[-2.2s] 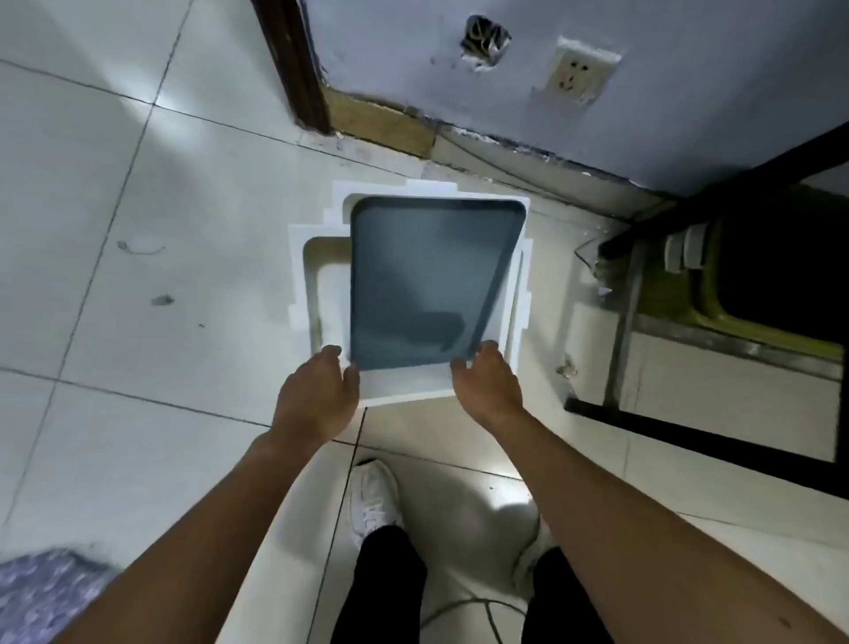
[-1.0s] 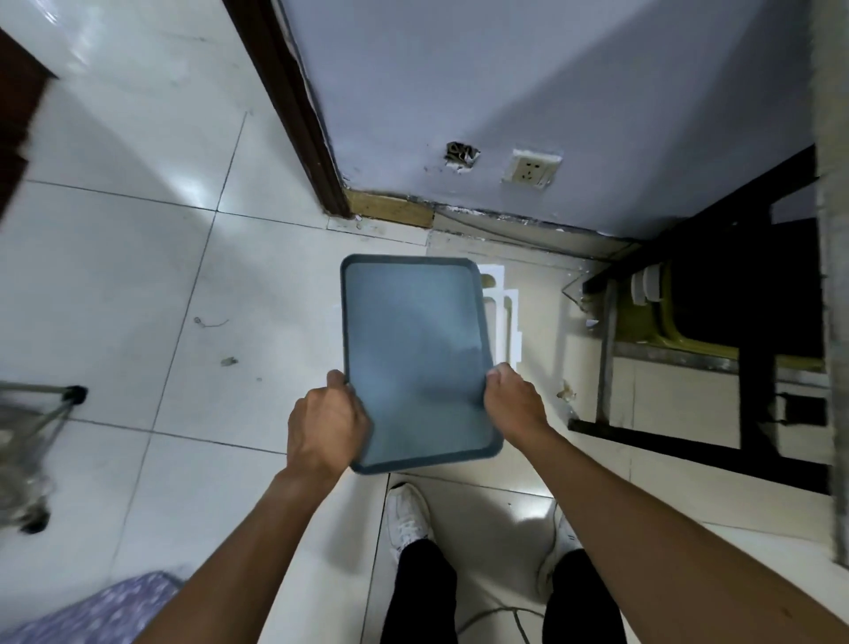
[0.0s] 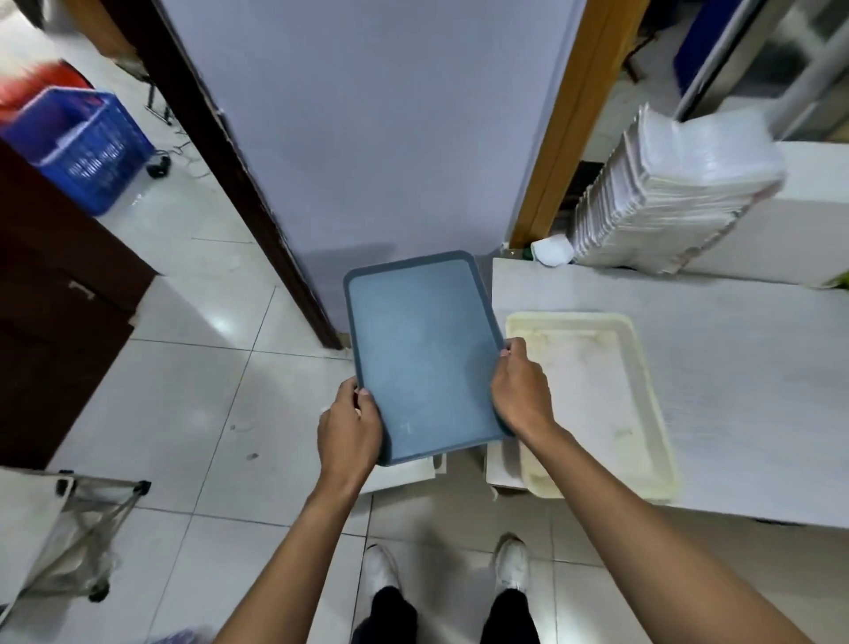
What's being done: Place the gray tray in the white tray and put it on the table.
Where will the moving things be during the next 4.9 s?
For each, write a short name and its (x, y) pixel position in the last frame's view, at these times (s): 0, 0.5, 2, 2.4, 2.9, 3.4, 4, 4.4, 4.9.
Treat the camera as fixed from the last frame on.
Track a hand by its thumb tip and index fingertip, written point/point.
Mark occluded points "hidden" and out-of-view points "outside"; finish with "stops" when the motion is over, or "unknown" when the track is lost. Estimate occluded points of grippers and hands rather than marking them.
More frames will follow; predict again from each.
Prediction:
gray tray: (427, 356) (581, 408) (580, 401) (572, 386) (574, 384) (582, 375) (581, 371) stops
yellowed white tray: (590, 398) hidden (596, 317) (590, 305) (590, 303) (588, 292) (588, 292) (587, 291) (581, 289)
left hand: (359, 390)/(368, 387) (543, 448)/(536, 431) (531, 427)/(528, 399) (519, 405)/(522, 378) (574, 447)/(523, 388) (582, 460)/(534, 388) (576, 447)/(535, 392) (570, 447)/(532, 390) (531, 386)/(511, 365)
right hand: (507, 355)/(503, 353) (695, 430)/(686, 417) (676, 447)/(667, 417) (665, 430)/(661, 401) (668, 434)/(664, 438) (680, 443)/(678, 426) (638, 438)/(638, 412) (635, 429)/(634, 407) (602, 403)/(597, 385)

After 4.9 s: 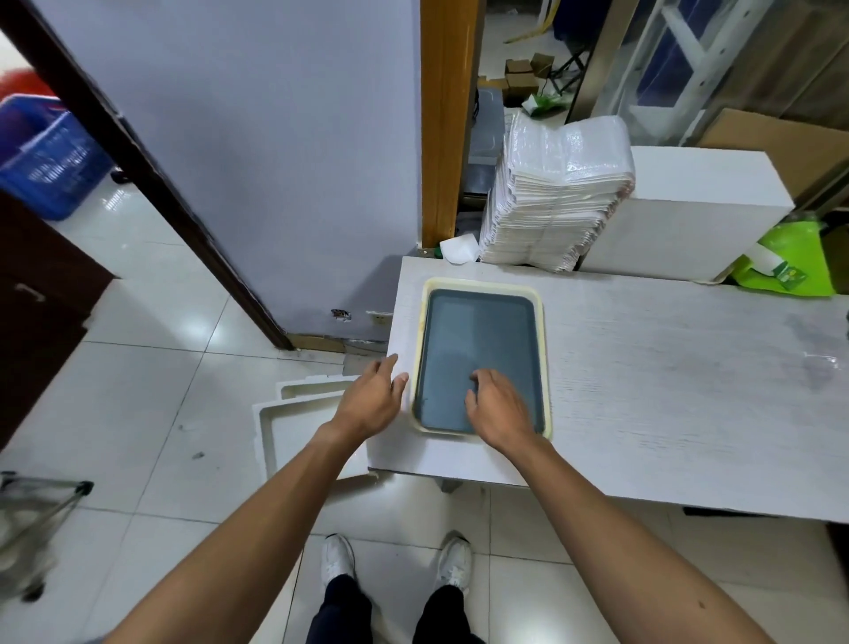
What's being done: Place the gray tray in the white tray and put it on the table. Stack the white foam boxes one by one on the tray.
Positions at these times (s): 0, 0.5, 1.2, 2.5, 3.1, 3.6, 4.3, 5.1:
white foam box: (302, 433) (302, 433) (302, 433) (305, 430) (291, 410) (257, 356) (282, 267) (431, 335)
left hand: (404, 372)/(394, 353) (283, 375)/(276, 367) (244, 428)/(238, 429) (260, 447)/(260, 446) (243, 420)/(237, 417) (194, 352)/(193, 346) (190, 230)/(205, 210) (338, 315)/(322, 317)
right hand: (474, 388)/(475, 372) (360, 381)/(362, 368) (318, 386)/(324, 382) (344, 418)/(362, 414) (348, 400)/(357, 396) (328, 352)/(339, 349) (392, 301)/(392, 271) (531, 357)/(565, 313)

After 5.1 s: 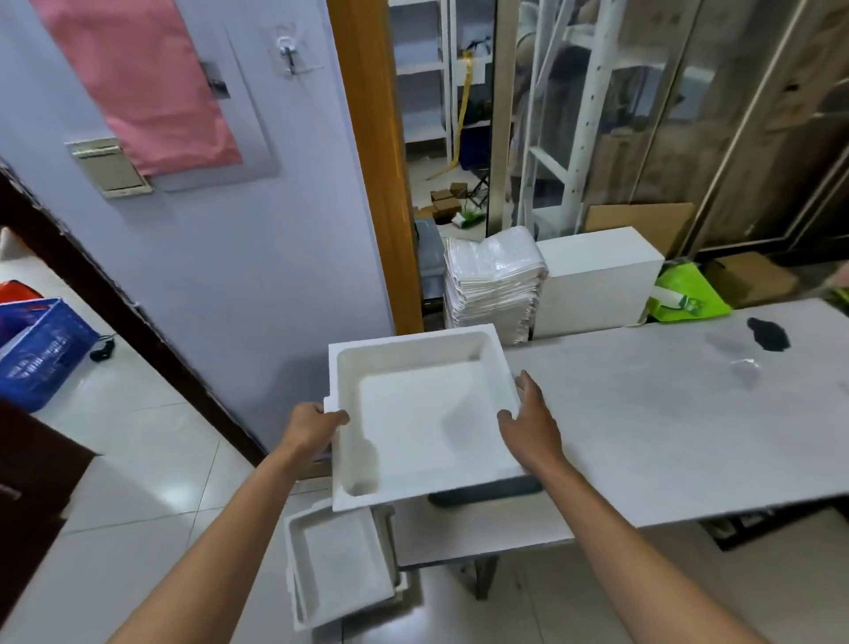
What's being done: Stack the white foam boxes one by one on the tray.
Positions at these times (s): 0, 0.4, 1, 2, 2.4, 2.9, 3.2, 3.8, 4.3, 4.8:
white foam box: (424, 416) (442, 428) (452, 411) (460, 399) (469, 457) (480, 448) (476, 421) stops
left hand: (345, 421)/(333, 426) (368, 452)/(369, 449) (407, 467)/(395, 466) (380, 443)/(384, 458) (390, 483)/(393, 478) (410, 470)/(405, 460) (409, 438)/(404, 430) (414, 478)/(411, 490) (421, 481)/(424, 496) (409, 478)/(416, 493)
right hand: (508, 413)/(523, 372) (521, 419)/(537, 388) (483, 433)/(516, 419) (527, 434)/(534, 418) (545, 455)/(535, 447) (560, 445)/(557, 433) (556, 424)/(554, 404) (552, 451)/(558, 439) (566, 447)/(563, 434) (565, 455)/(554, 442)

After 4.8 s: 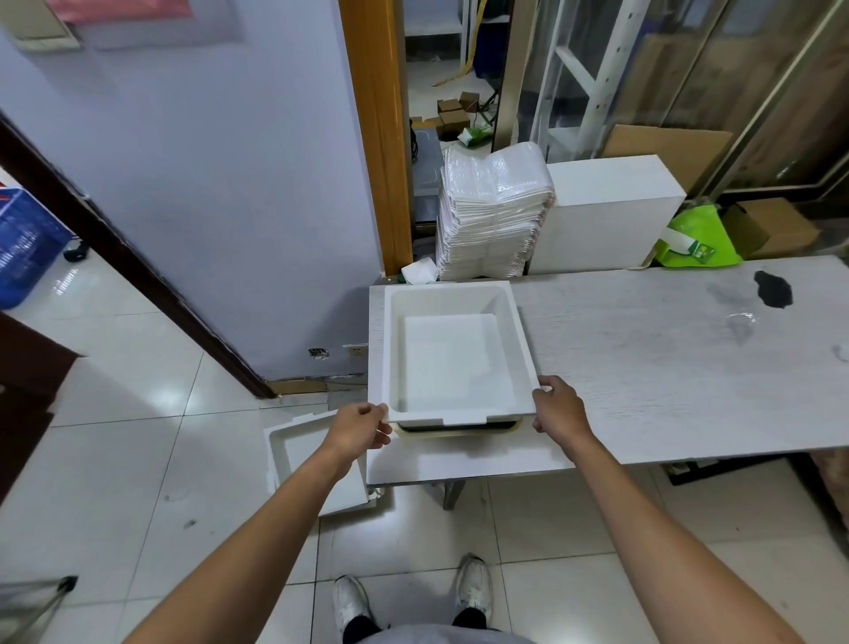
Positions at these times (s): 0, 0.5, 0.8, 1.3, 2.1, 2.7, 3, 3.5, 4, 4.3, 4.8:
left hand: (381, 406)/(388, 420) (375, 402)/(382, 411) (377, 399)/(382, 411) (378, 393)/(384, 411) (378, 405)/(385, 419) (314, 407)/(329, 421) (253, 434)/(269, 442) (200, 452)/(217, 469) (242, 488)/(246, 496) (261, 488)/(265, 493) (277, 487)/(270, 479)
right hand: (544, 396)/(534, 382) (538, 394)/(530, 383) (535, 391)/(527, 382) (531, 384)/(528, 381) (537, 397)/(530, 392) (450, 367)/(464, 341) (366, 375)/(375, 348) (307, 419)/(313, 402) (325, 452)/(335, 444) (335, 457)/(348, 452) (345, 461)/(361, 449)

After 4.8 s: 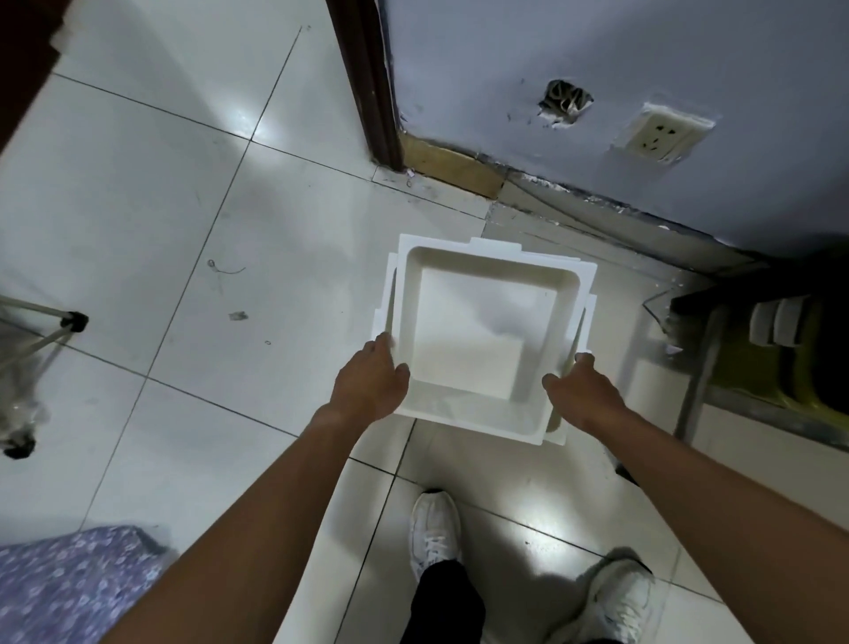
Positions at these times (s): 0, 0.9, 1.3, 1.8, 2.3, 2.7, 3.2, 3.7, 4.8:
white foam box: (483, 336) (483, 328) (527, 326) hidden hidden hidden hidden hidden hidden
left hand: (401, 361)/(387, 334) (370, 344)/(393, 318) (355, 331)/(383, 304) unknown
right hand: (550, 376)/(579, 360) (569, 375)/(569, 363) (690, 388)/(706, 363) unknown

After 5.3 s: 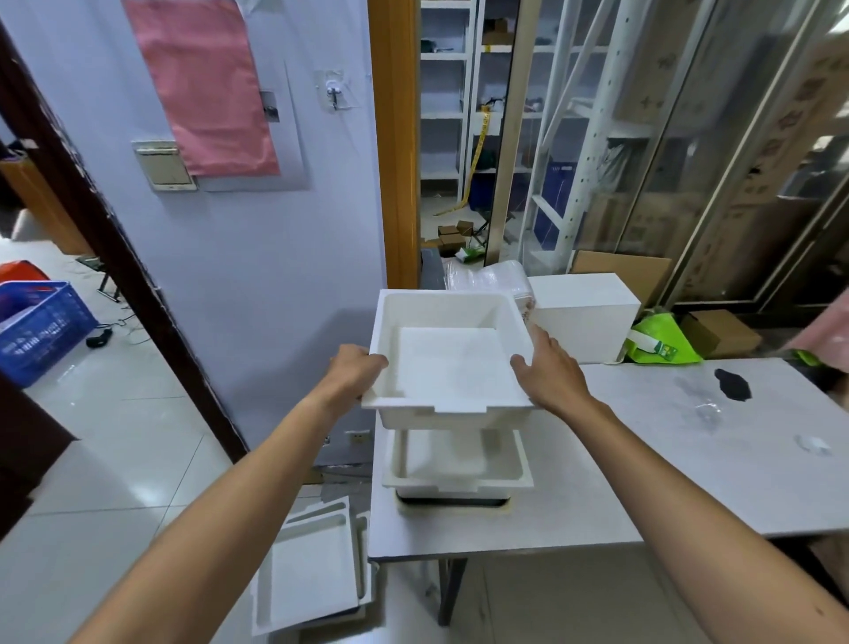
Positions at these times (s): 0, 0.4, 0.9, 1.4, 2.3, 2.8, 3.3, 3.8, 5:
white foam box: (450, 356) (465, 387) (465, 427) (457, 417) (455, 417) (455, 419) stops
left hand: (382, 364)/(380, 373) (400, 379)/(393, 388) (402, 429)/(396, 446) (396, 418)/(393, 421) (431, 466)/(389, 425) (420, 467)/(387, 428) (413, 480)/(387, 439) (414, 477)/(386, 442) (377, 463)/(364, 461)
right hand: (517, 356)/(534, 330) (548, 377)/(548, 361) (546, 411)/(538, 397) (538, 420)/(535, 405) (513, 446)/(528, 428) (519, 450)/(523, 426) (524, 466)/(521, 436) (524, 464)/(521, 436) (462, 448)/(454, 421)

